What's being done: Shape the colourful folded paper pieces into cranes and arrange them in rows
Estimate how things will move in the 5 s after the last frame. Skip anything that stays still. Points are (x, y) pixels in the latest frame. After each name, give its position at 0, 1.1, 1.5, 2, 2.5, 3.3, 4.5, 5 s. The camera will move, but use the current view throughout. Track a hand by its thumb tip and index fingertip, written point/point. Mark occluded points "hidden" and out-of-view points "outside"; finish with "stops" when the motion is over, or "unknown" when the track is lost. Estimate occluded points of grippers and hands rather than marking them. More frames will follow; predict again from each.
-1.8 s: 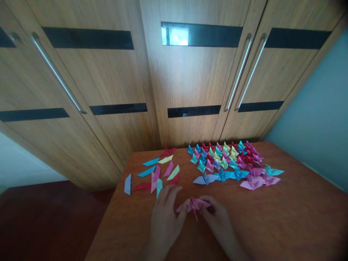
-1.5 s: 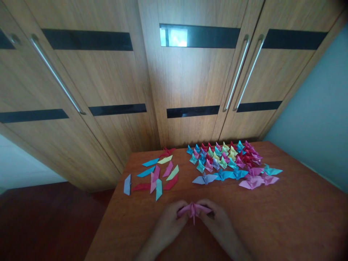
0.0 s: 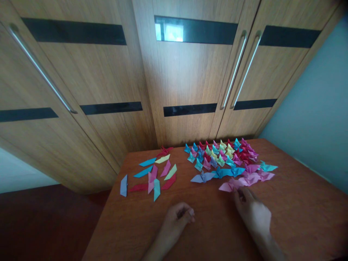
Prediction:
red paper crane: (164, 152) (164, 152) (164, 152) (164, 145) (191, 188) (192, 214) (216, 192) (214, 186)
left hand: (193, 209)/(194, 219) (185, 202)/(186, 209) (162, 158)/(160, 154) (164, 150)/(164, 146) (187, 203)/(191, 200) (188, 212)/(188, 215) (200, 201)/(200, 207) (196, 202)/(197, 207)
right hand: (237, 193)/(238, 192) (232, 192)/(234, 191) (200, 202)/(199, 206) (200, 201)/(197, 203) (195, 199)/(190, 194) (198, 211)/(199, 221) (221, 200)/(223, 204) (219, 190)/(221, 192)

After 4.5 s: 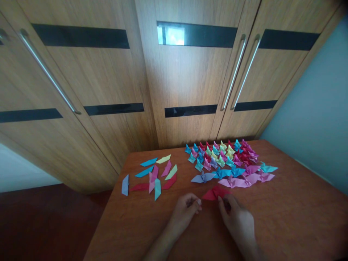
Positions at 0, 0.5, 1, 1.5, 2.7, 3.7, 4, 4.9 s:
red paper crane: (216, 192) (214, 186) stops
mint paper boat: (158, 188) (158, 188) (158, 188) (158, 188) (166, 219) (220, 200) stops
left hand: (201, 201)/(200, 207) (196, 202)/(197, 207) (193, 201)/(194, 207) (158, 191)/(157, 188) (162, 224)/(169, 209) (198, 212)/(204, 208) (176, 202)/(180, 197) (167, 195)/(171, 193)
right hand: (221, 200)/(223, 204) (219, 190)/(221, 192) (219, 191)/(222, 194) (194, 201)/(194, 208) (180, 219)/(179, 203) (229, 196)/(230, 192) (229, 196)/(229, 191) (217, 207)/(214, 201)

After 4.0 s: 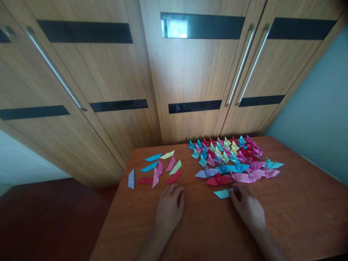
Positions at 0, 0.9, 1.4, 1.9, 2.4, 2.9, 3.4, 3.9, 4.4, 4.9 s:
red paper boat: (173, 178) (179, 180) (211, 207) (245, 189) stops
lavender paper boat: (132, 179) (132, 179) (132, 179) (132, 179) (132, 179) (133, 178) (129, 179) (171, 192) (228, 198) (249, 193)
left hand: (180, 195)/(184, 190) (171, 188)/(175, 187) (201, 209)/(203, 212) (192, 204)/(194, 206) (181, 198)/(185, 200) (136, 179)/(133, 173) (128, 182)/(129, 176) (173, 194)/(170, 190) (203, 209)/(205, 214) (176, 198)/(178, 202)
right hand: (233, 191)/(232, 186) (220, 200)/(217, 195) (211, 204)/(211, 208) (247, 188)/(250, 193) (248, 187)/(255, 183) (254, 190)/(256, 185) (229, 195)/(227, 188) (197, 211)/(194, 204) (235, 201)/(233, 204) unknown

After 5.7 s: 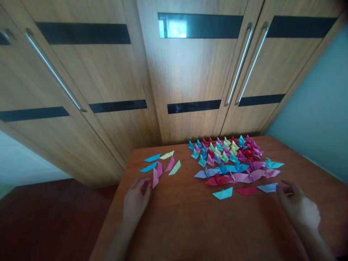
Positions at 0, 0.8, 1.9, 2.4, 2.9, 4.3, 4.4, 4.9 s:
red paper boat: (146, 183) (140, 188) (281, 185) (291, 185) hidden (293, 185) stops
light pink paper boat: (156, 178) (156, 178) (156, 178) (156, 178) (156, 178) (192, 202) (201, 207) (236, 207)
left hand: (150, 185)/(152, 180) (140, 189)/(140, 187) (184, 202)/(190, 202) (170, 195)/(173, 195) (165, 193)/(168, 192) (189, 201)/(190, 197) (198, 206)/(199, 203) (222, 214)/(230, 206)
right hand: (278, 186)/(282, 183) (224, 200)/(222, 192) (291, 189)/(290, 189) (296, 182)/(303, 185) unknown

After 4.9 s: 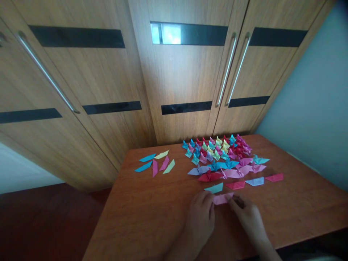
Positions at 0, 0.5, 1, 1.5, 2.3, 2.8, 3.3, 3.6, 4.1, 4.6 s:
pale green paper boat: (170, 167) (170, 167) (170, 167) (171, 165) (193, 190) (239, 198) (248, 193) stops
left hand: (212, 208)/(219, 199) (246, 238)/(236, 209) (214, 212)/(216, 200) (170, 170)/(168, 168) (190, 193)/(190, 194) (208, 208)/(212, 206) (197, 205)/(201, 204) (197, 205)/(201, 204) (157, 172)/(156, 169) (154, 173)/(154, 168)
right hand: (228, 197)/(227, 199) (236, 195)/(238, 197) (236, 195)/(237, 188) (199, 203)/(195, 195) (203, 199)/(203, 192) (242, 199)/(242, 196) (253, 190)/(258, 190) (254, 189)/(258, 188) (233, 191)/(233, 185) (205, 203)/(200, 196)

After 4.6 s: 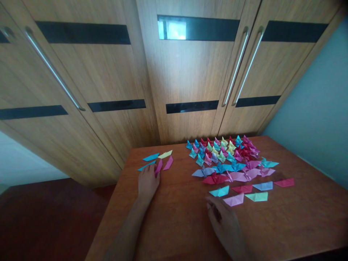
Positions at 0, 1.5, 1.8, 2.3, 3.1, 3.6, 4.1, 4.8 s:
magenta paper boat: (159, 167) (288, 193) (282, 193) stops
blue paper boat: (147, 166) (147, 166) (147, 166) (147, 166) (149, 165) (188, 192) (216, 209) (234, 212)
left hand: (158, 172)/(158, 167) (205, 216)/(207, 222) (205, 216)/(207, 223) (198, 210)/(201, 212) (144, 171)/(145, 170) (180, 193)/(181, 198) (205, 209)/(208, 208) (248, 256)/(238, 222)
right hand: (211, 206)/(206, 198) (293, 192)/(294, 195) (285, 192)/(291, 193) (284, 189)/(286, 186) (198, 209)/(192, 210) (200, 206)/(199, 197) (224, 207)/(221, 211) (242, 210)/(244, 204)

